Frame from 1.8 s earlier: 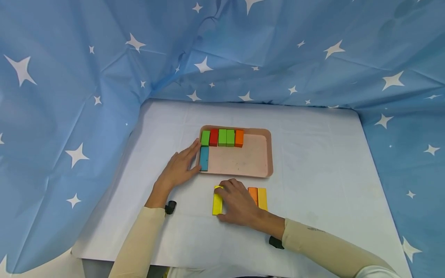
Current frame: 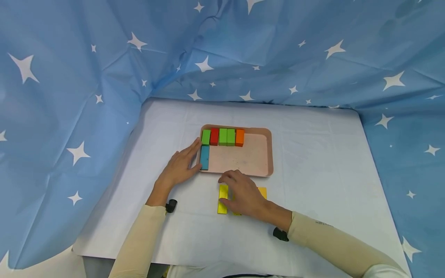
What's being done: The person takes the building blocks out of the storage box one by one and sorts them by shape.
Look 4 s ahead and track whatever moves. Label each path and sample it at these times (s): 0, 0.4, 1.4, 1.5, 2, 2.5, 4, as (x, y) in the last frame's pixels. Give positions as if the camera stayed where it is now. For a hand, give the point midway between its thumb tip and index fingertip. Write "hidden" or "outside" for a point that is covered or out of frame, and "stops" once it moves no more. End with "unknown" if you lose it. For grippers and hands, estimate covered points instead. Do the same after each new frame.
long blue block: (204, 158) (204, 158) (205, 159) (207, 159) (209, 159) (210, 160) (206, 195)
right hand: (222, 192) (216, 168) (209, 162) (210, 162) (211, 162) (211, 162) (206, 199)

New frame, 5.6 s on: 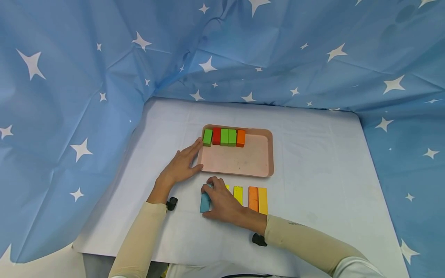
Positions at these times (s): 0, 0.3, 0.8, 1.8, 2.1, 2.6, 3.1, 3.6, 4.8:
short orange block: (241, 138) (241, 138) (241, 138) (240, 139) (240, 139) (240, 140) (241, 142) (246, 148) (265, 188)
right hand: (204, 205) (204, 194) (228, 150) (243, 141) (243, 142) (244, 142) (244, 144) (250, 151) (268, 196)

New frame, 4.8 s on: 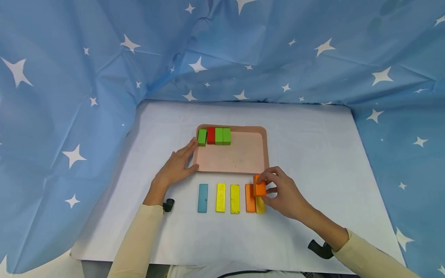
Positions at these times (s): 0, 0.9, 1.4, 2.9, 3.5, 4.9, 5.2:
short orange block: (259, 185) (264, 221) (262, 228) stops
right hand: (263, 193) (266, 230) (267, 237) (250, 150) (233, 139) (230, 140) (230, 141)

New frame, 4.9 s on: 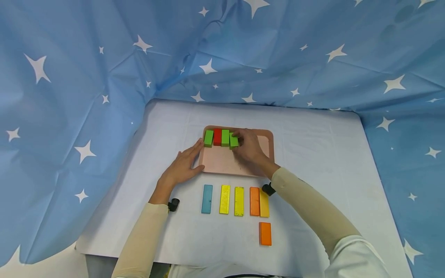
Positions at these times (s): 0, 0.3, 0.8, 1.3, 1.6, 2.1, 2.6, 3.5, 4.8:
short green block: (234, 141) (234, 141) (237, 145) (241, 159) (245, 177) (247, 193) (244, 214) (240, 234) (239, 235)
right hand: (236, 142) (236, 143) (240, 148) (244, 162) (247, 181) (249, 194) (246, 217) (242, 239) (245, 168)

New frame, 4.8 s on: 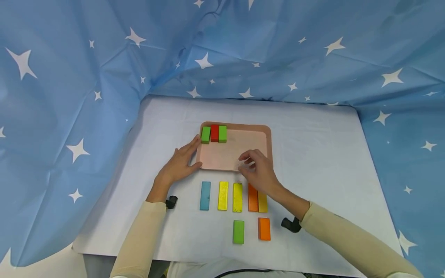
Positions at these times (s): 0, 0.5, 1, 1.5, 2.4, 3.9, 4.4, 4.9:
short green block: (222, 134) (222, 134) (222, 134) (223, 134) (223, 136) (220, 191) (215, 216) (212, 225)
right hand: (243, 165) (233, 140) (228, 131) (224, 132) (224, 135) (221, 195) (216, 219) (213, 229)

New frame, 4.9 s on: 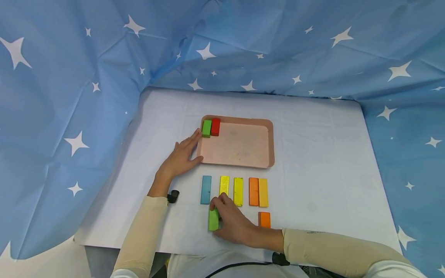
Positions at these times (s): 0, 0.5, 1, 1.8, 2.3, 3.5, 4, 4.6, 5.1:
short red block: (216, 127) (216, 127) (216, 127) (216, 127) (216, 127) (215, 128) (214, 131) (219, 139) (211, 157)
right hand: (215, 224) (216, 228) (213, 229) (225, 150) (223, 132) (219, 129) (218, 132) (221, 139) (212, 160)

